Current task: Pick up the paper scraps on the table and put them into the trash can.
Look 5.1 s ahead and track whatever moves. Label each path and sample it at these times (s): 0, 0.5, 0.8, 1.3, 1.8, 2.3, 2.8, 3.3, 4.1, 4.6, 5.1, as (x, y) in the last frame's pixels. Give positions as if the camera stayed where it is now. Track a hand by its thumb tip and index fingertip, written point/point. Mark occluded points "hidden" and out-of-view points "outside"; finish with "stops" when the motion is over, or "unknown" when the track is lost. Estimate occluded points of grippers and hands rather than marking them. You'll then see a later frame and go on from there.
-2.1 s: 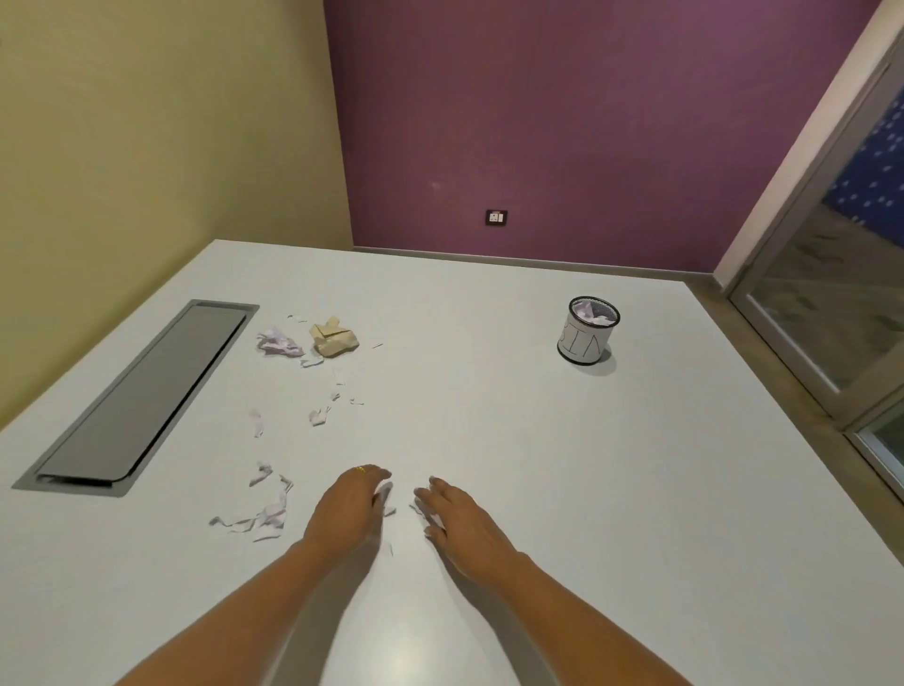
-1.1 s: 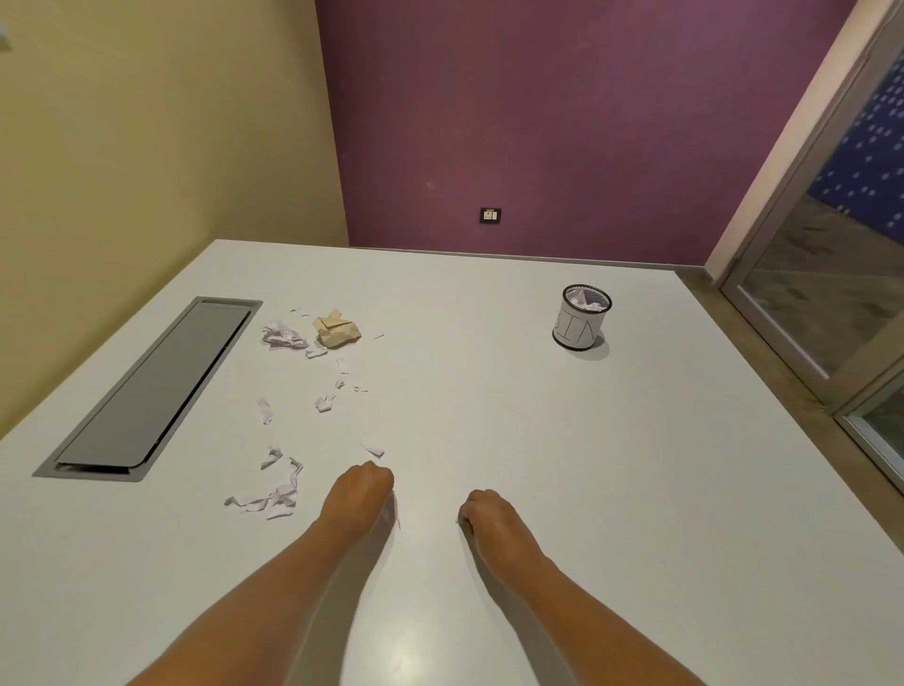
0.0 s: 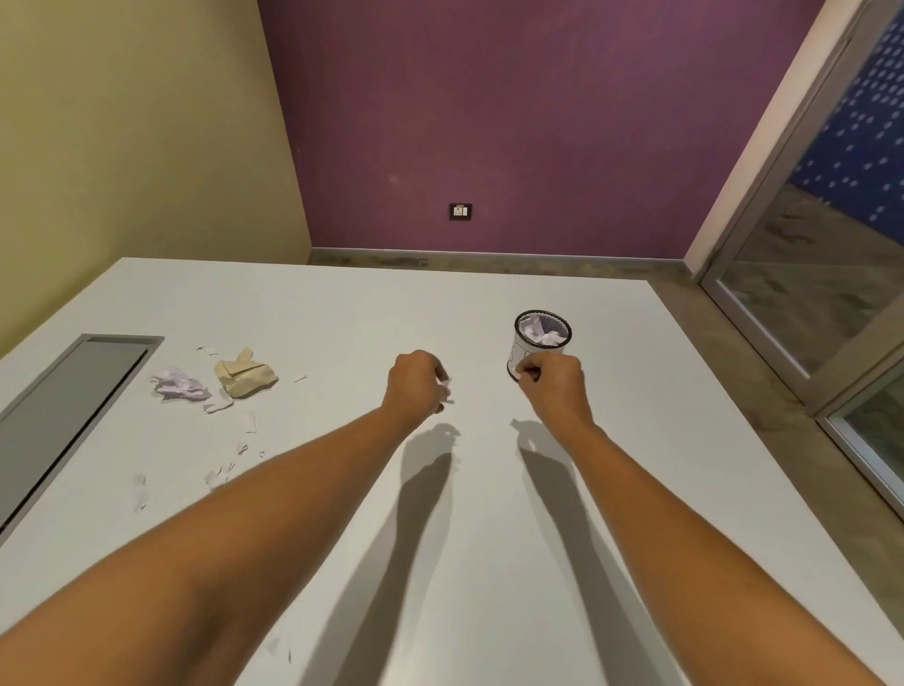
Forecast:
small white paper scraps: (445, 389) (522, 318) hidden hidden hidden hidden hidden hidden hidden hidden hidden
pair of torn white paper scraps: hidden hidden hidden hidden hidden (251, 638) (245, 641) (238, 643) hidden hidden (540, 327)
left hand: (442, 390)/(442, 387) (521, 330)/(518, 328) (519, 319)/(522, 317) (475, 328)/(480, 319) (328, 454)/(342, 449) (21, 654)/(51, 632) outside outside (224, 629)/(232, 600) (384, 486)/(389, 479) (412, 444)/(410, 435)
right hand: (534, 376)/(520, 369) (568, 332)/(554, 330) (561, 316)/(550, 315) (570, 324)/(559, 319) (487, 426)/(470, 425) (317, 614)/(315, 584) (231, 669)/(199, 626) (256, 674)/(238, 681) (400, 619)/(381, 639) (513, 408)/(500, 410) (554, 330)/(548, 332)

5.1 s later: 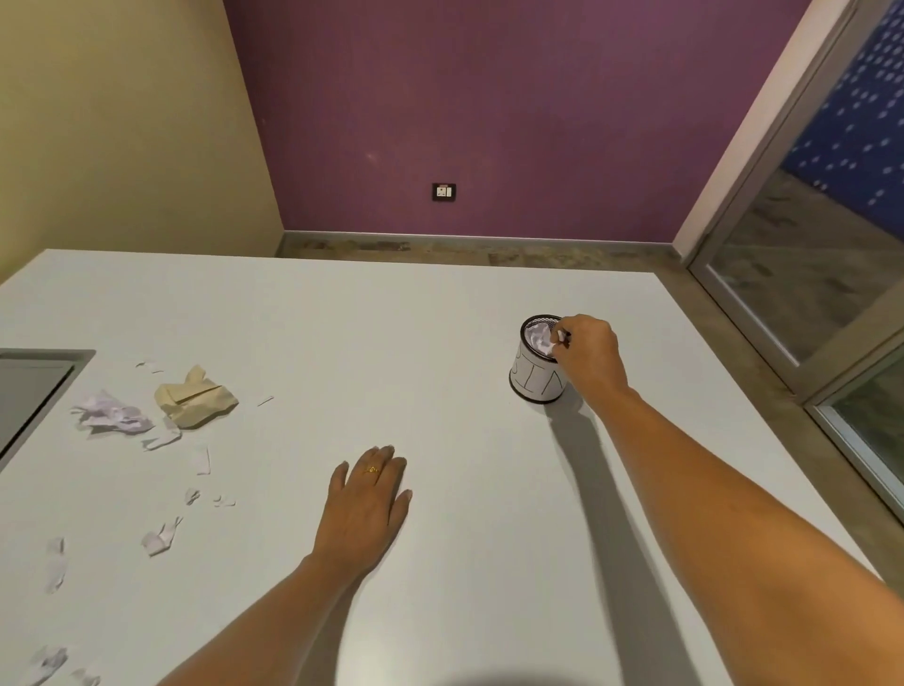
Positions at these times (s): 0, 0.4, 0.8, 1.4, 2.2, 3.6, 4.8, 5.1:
small folded white paper scrap: (231, 632) (231, 632) (231, 632) (231, 632) (231, 632) hidden (452, 480) (529, 366)
left hand: (404, 484)/(401, 468) (404, 488)/(399, 473) (405, 488)/(401, 466) (401, 507)/(396, 473) (170, 603)/(185, 570) outside (237, 595)/(248, 560) (310, 564)/(311, 530)
right hand: (569, 341)/(561, 342) (565, 341)/(550, 341) (550, 335)/(547, 340) (556, 373)/(546, 371) (298, 626)/(285, 605) outside (465, 490)/(457, 489) (534, 366)/(523, 362)

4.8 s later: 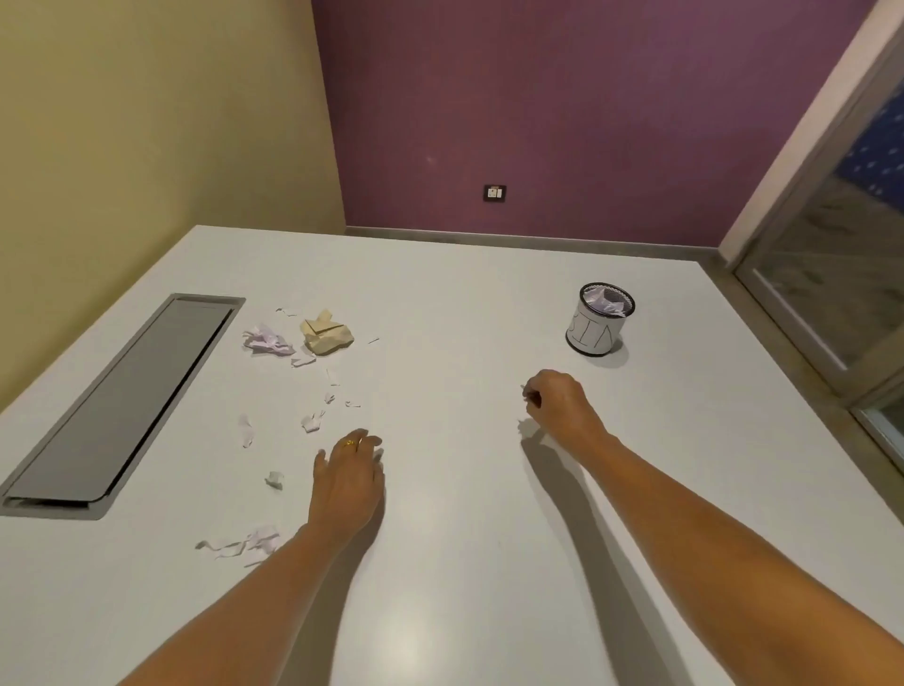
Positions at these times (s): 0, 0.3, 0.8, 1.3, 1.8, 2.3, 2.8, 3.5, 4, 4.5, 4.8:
small folded white paper scrap: (527, 392) (588, 312) (610, 291) hidden hidden hidden hidden hidden hidden hidden hidden
bunch of torn white paper strips: (261, 542) (261, 542) (261, 542) (261, 542) (261, 542) (260, 541) (259, 539) (288, 560) (391, 497) (514, 402) (576, 319)
left hand: (375, 454)/(377, 437) (419, 445)/(416, 426) (437, 431)/(423, 422) (437, 431)/(424, 421) (427, 467)/(424, 443) (264, 520)/(257, 498) (150, 592)/(134, 579) (160, 592)/(143, 576) (264, 534)/(253, 508) (399, 467)/(392, 443) (440, 442)/(434, 420)
right hand: (539, 396)/(531, 398) (593, 310)/(584, 308) (623, 294)/(611, 288) (625, 311)/(601, 291) (540, 409)/(531, 395) (403, 501)/(388, 479) (274, 578)/(249, 539) (315, 562)/(302, 584) (407, 503)/(414, 523) (537, 414)/(533, 421) (590, 324)/(583, 329)

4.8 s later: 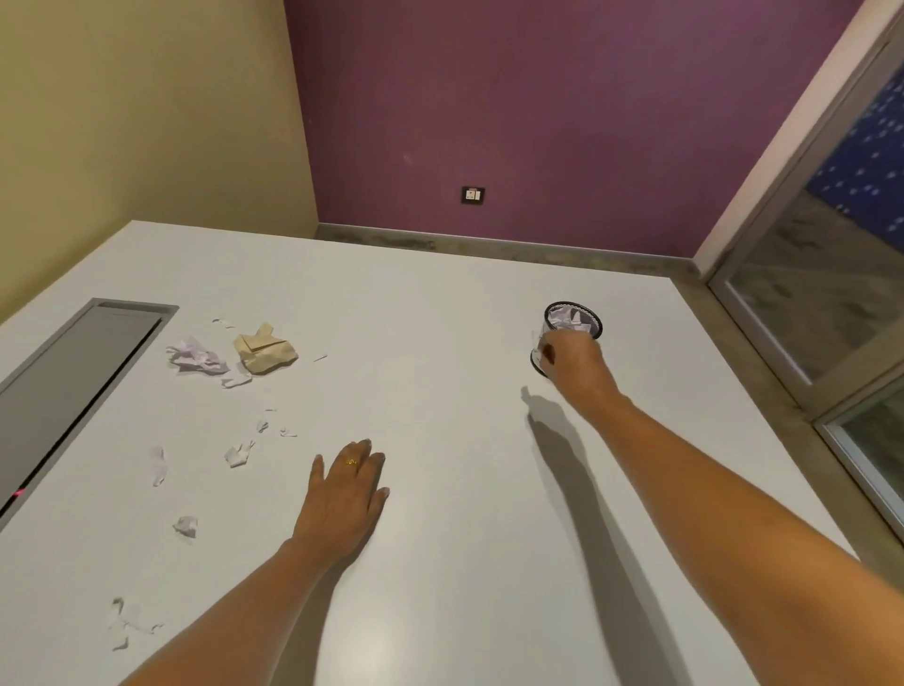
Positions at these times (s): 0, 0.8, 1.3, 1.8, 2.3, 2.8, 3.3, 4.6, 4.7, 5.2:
bunch of torn white paper strips: (538, 344) (560, 319) hidden hidden hidden hidden hidden hidden hidden hidden
thin twisted white paper shreds: (126, 624) (126, 624) (126, 624) (126, 624) (126, 624) hidden hidden (527, 390) (550, 354) (564, 315)
left hand: (383, 480)/(379, 452) (400, 458)/(390, 445) (391, 477)/(390, 456) (351, 549)/(354, 507) (116, 633)/(98, 591) outside outside (371, 517)/(371, 485) (386, 514)/(386, 491) (405, 486)/(400, 473)
right hand: (552, 351)/(545, 356) (572, 331)/(564, 330) (591, 327)/(571, 310) (473, 435)/(462, 422) (255, 574)/(253, 554) (120, 665)/(91, 602) outside/(133, 668) (540, 389)/(525, 386) (564, 352)/(549, 354) (585, 319)/(568, 313)

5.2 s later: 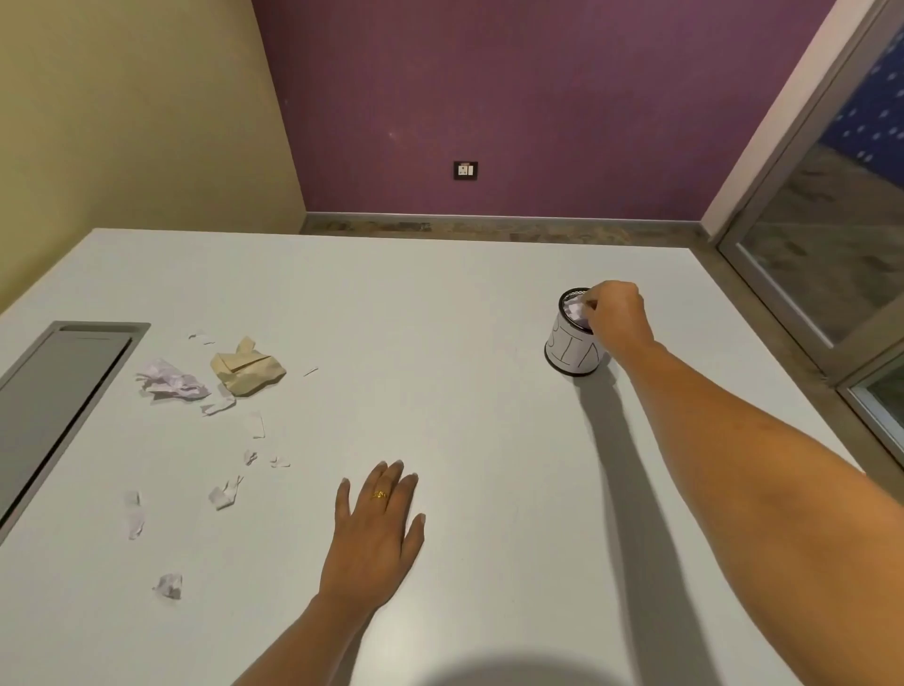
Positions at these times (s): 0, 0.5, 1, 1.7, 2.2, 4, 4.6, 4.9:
small crumpled white paper scrap: (169, 586) (169, 586) (169, 586) (169, 586) (169, 586) (283, 585) (393, 567) (452, 523)
folded white paper scrap: (223, 495) (223, 495) (223, 495) (223, 495) (223, 495) (223, 495) (247, 504) (321, 479)
left hand: (415, 517)/(409, 498) (417, 518)/(409, 497) (412, 527)/(411, 492) (239, 614)/(249, 573) (58, 625)/(63, 590) (183, 543)/(181, 496) (208, 534)/(204, 555) (290, 489)/(293, 509)
right hand: (606, 308)/(586, 302) (600, 319)/(582, 309) (594, 369)/(579, 339) (390, 573)/(389, 520) (203, 630)/(208, 556) (292, 589)/(292, 594) (408, 574)/(401, 577) (466, 531)/(457, 540)

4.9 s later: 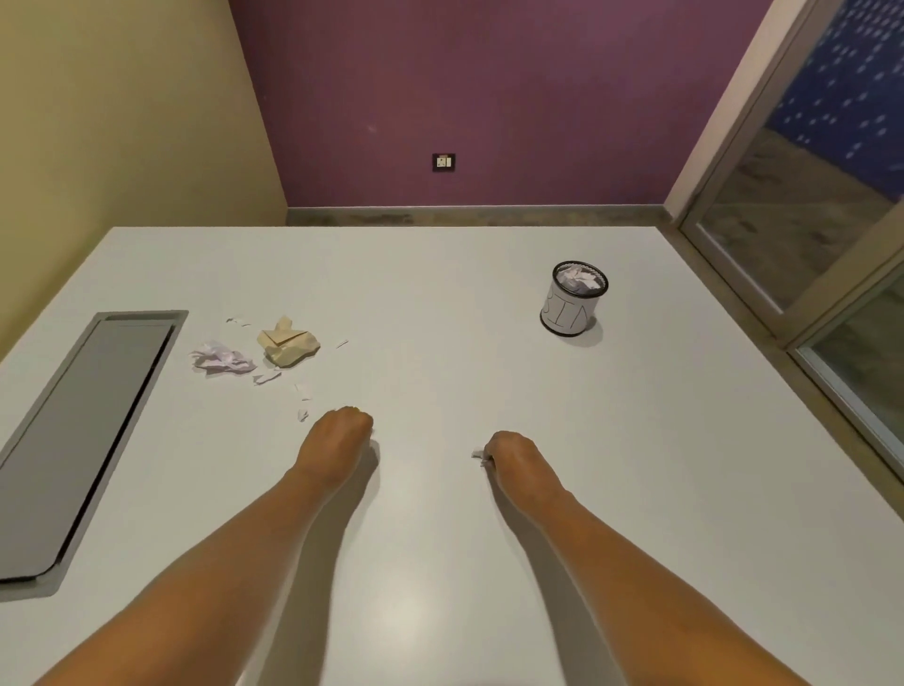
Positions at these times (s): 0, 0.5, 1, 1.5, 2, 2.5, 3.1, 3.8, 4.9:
small crumpled white paper scrap: (480, 454) (559, 309) (576, 279) hidden hidden hidden hidden hidden hidden
folded white paper scrap: (370, 426) (521, 297) (569, 276) hidden hidden hidden hidden hidden hidden
tiny white paper bits: (302, 414) (302, 414) (302, 414) (302, 414) (302, 414) (302, 414) (302, 414) (309, 429) (548, 304)
left hand: (347, 434)/(353, 448) (505, 288)/(518, 288) (546, 276)/(557, 280) (568, 274)/(576, 266) (559, 274)/(571, 254) (422, 362)/(433, 347) (255, 441)/(245, 419) (257, 437)/(244, 414) (409, 400)/(398, 375)
right hand: (493, 456)/(486, 466) (576, 310)/(567, 322) (592, 284)/(586, 290) (598, 282)/(592, 289) (599, 282)/(595, 273) (534, 355)/(527, 343) (343, 441)/(346, 404) (331, 436)/(318, 441) (558, 304)/(549, 304)

